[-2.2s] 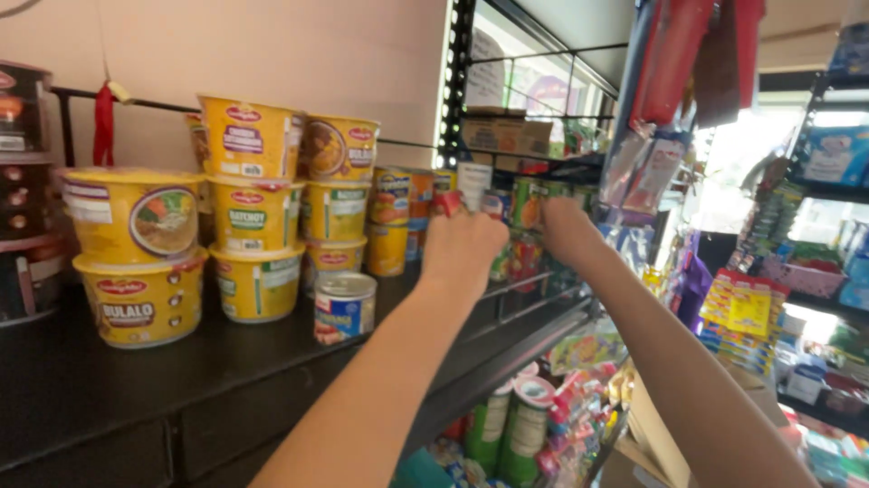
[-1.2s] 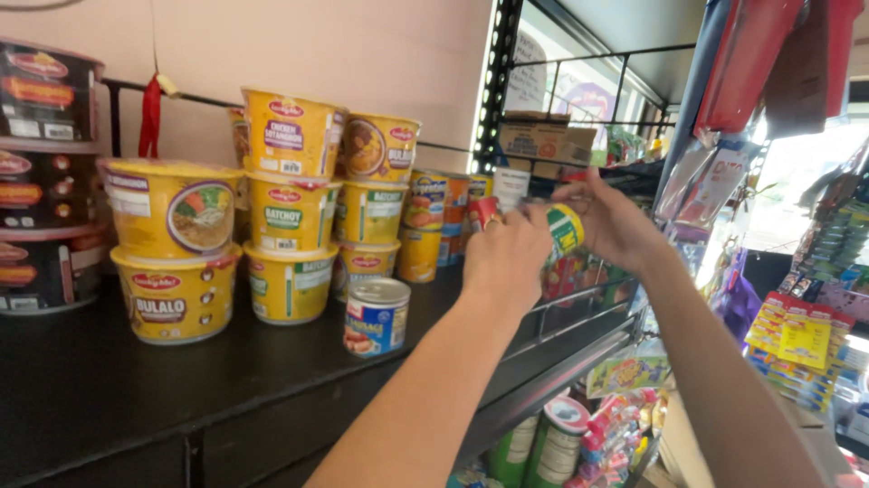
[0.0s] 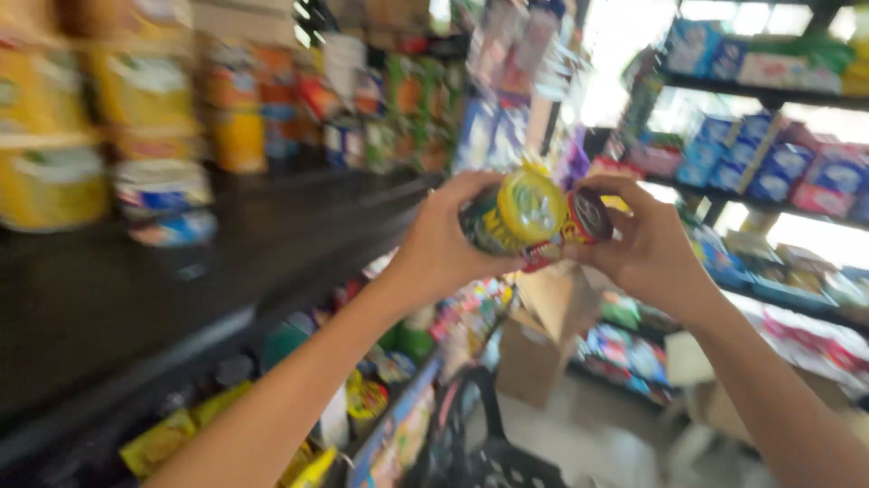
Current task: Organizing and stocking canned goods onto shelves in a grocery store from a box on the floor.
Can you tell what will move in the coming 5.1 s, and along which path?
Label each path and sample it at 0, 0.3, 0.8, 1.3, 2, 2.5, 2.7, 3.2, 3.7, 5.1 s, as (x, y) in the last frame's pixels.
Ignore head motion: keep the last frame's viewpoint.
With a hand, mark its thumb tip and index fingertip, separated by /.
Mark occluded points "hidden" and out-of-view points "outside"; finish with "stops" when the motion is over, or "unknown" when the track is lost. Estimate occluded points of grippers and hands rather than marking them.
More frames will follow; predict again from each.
green sardine can with yellow lid: (516, 213) outside outside outside outside outside outside outside outside outside
red sardine can: (573, 225) outside outside outside hidden hidden hidden hidden hidden hidden
left hand: (519, 264)/(506, 180) outside/(616, 456) outside outside outside outside outside outside outside outside
right hand: (569, 254)/(577, 190) outside/(672, 478) outside outside outside outside outside outside outside outside

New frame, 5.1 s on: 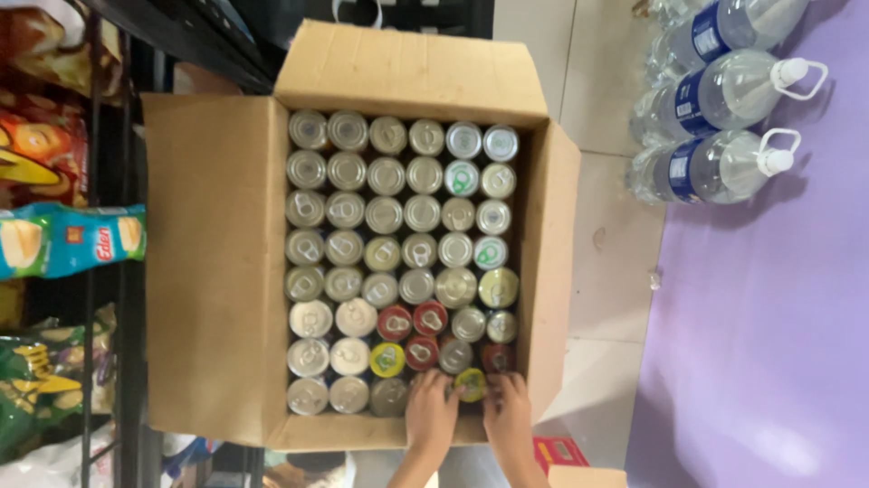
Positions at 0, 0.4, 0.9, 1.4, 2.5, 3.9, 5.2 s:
cardboard box of cans: (401, 267) (401, 267) (401, 267) (401, 267) (390, 279) (342, 311) (322, 362)
left hand: (459, 388)/(448, 381) (458, 385)/(451, 338) (404, 333)/(382, 290) (411, 329)/(389, 288) (153, 332)/(114, 340) (66, 446)/(47, 455) (43, 481)/outside
right hand: (487, 391)/(488, 379) (460, 386)/(475, 348) (440, 323)/(443, 282) (431, 311)/(427, 275) (517, 296)/(540, 266) (497, 112)/(500, 86) (439, 200)/(379, 178)

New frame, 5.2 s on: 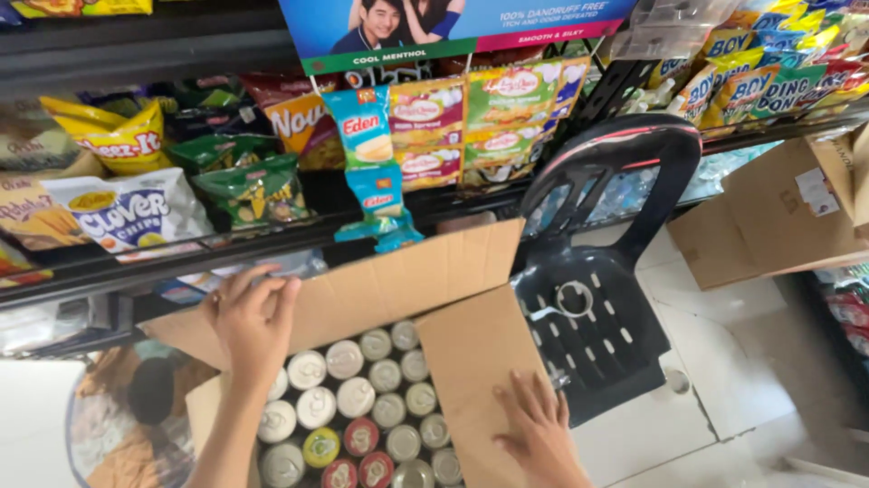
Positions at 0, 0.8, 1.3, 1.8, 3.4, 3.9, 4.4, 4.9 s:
cardboard box of cans: (373, 407) (355, 431) (355, 430) (389, 405) (361, 418) stops
large blue-label pull-tab can: outside outside outside outside outside outside outside (293, 472)
left hand: (299, 285)/(288, 290) (174, 404)/(135, 397) unknown
right hand: (498, 443)/(498, 392) (477, 432)/(488, 364) (484, 428)/(498, 363) (477, 425)/(492, 362) unknown

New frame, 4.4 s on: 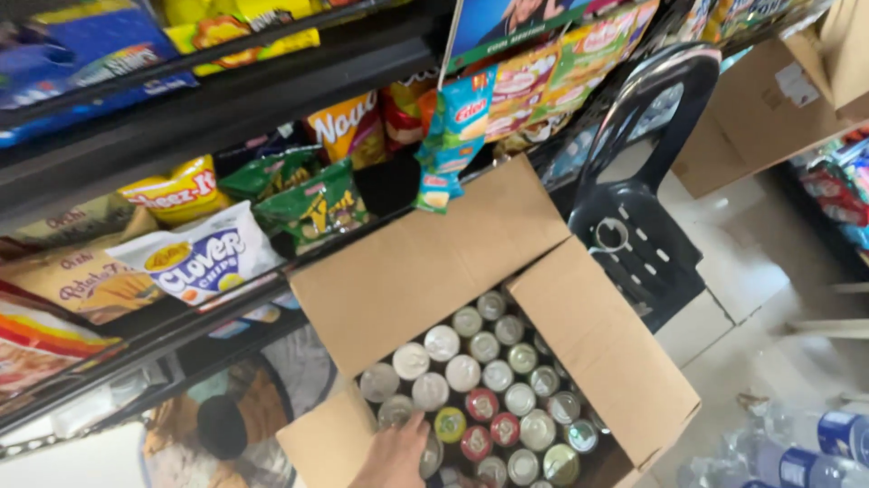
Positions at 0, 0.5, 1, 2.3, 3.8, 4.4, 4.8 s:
large blue-label pull-tab can: (395, 413) (395, 413) (395, 413) (384, 383) (386, 373) stops
large blue-label pull-tab can: (429, 454) (431, 445) (434, 437) (450, 479) (428, 409) stops
left hand: (412, 473)/(420, 427) (411, 462)/(426, 420) (411, 473)/(418, 413) (395, 410)/(379, 355) (489, 449)/(503, 402) (489, 454)/(502, 414) (487, 445)/(497, 408)

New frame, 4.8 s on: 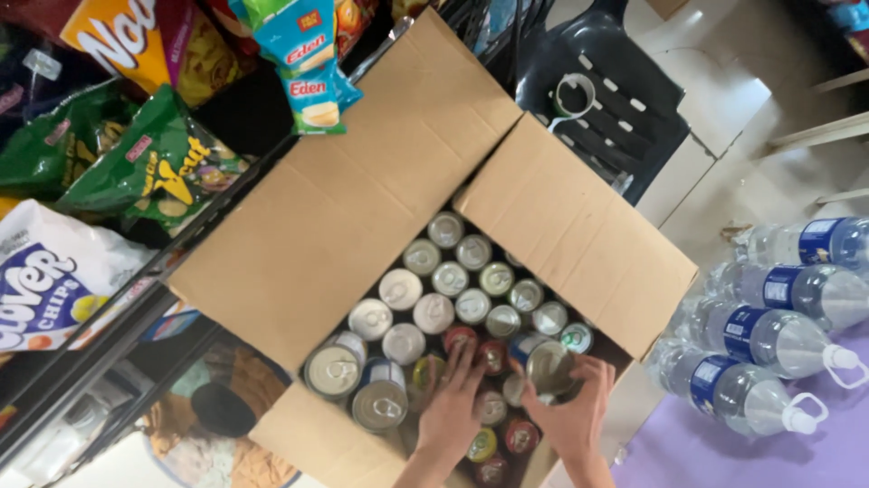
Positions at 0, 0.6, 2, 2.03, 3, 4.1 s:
large blue-label can with gold lid: (546, 366) (401, 297) (408, 308) (408, 307) (388, 339) (367, 331)
large blue-label can with yellowish lid: (563, 372) (563, 372) (503, 365) (493, 359) (417, 367) (417, 370)
left hand: (479, 392)/(479, 351) (378, 326)/(392, 285) (401, 338)/(424, 281) (401, 337)/(423, 282) (365, 347)/(405, 314) (407, 379)/(413, 340)
right hand: (528, 376)/(572, 368) (394, 327)/(426, 294) (506, 399)/(524, 336) (494, 394)/(512, 331) (409, 399)/(426, 335) (422, 405)/(419, 338)

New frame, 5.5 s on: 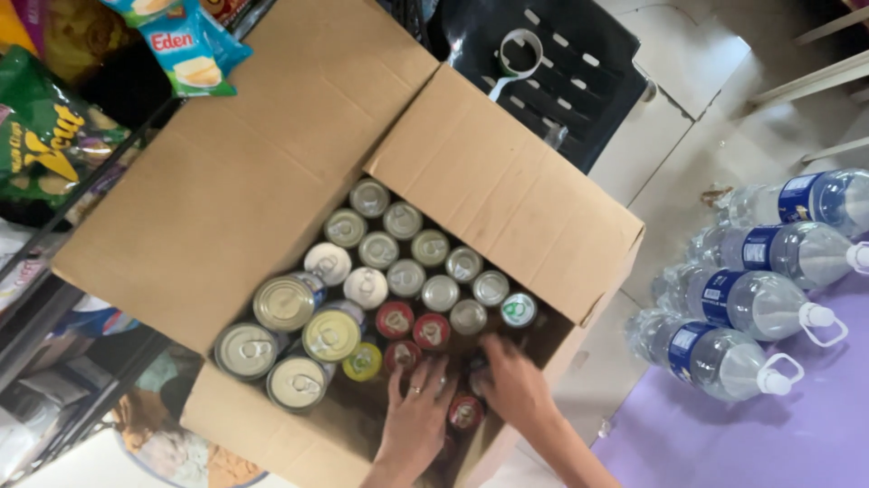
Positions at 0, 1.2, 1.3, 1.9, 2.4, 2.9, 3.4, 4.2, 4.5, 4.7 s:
green sardine can with yellow lid: (420, 423) (420, 423) (420, 423) (420, 423) (415, 418) (389, 400) (366, 398) (321, 393) stops
red sardine can: (464, 412) hidden hidden (494, 370) (481, 373) stops
left hand: (441, 417)/(451, 372) (464, 379)/(483, 345) (463, 375)/(482, 340) (405, 380)/(405, 351) (364, 393)/(381, 335) (376, 380)/(384, 353) (377, 423)/(385, 388) (376, 409)/(386, 373) (374, 411)/(390, 365) (368, 410)/(384, 354)
right hand: (481, 371)/(484, 337) (457, 433)/(477, 405) (458, 427)/(475, 403) (492, 387)/(495, 357) (431, 437)/(426, 391) (388, 412)/(401, 384) (426, 450)/(439, 412) (405, 386)/(400, 372) (392, 384)/(388, 364) (388, 381)/(386, 361)

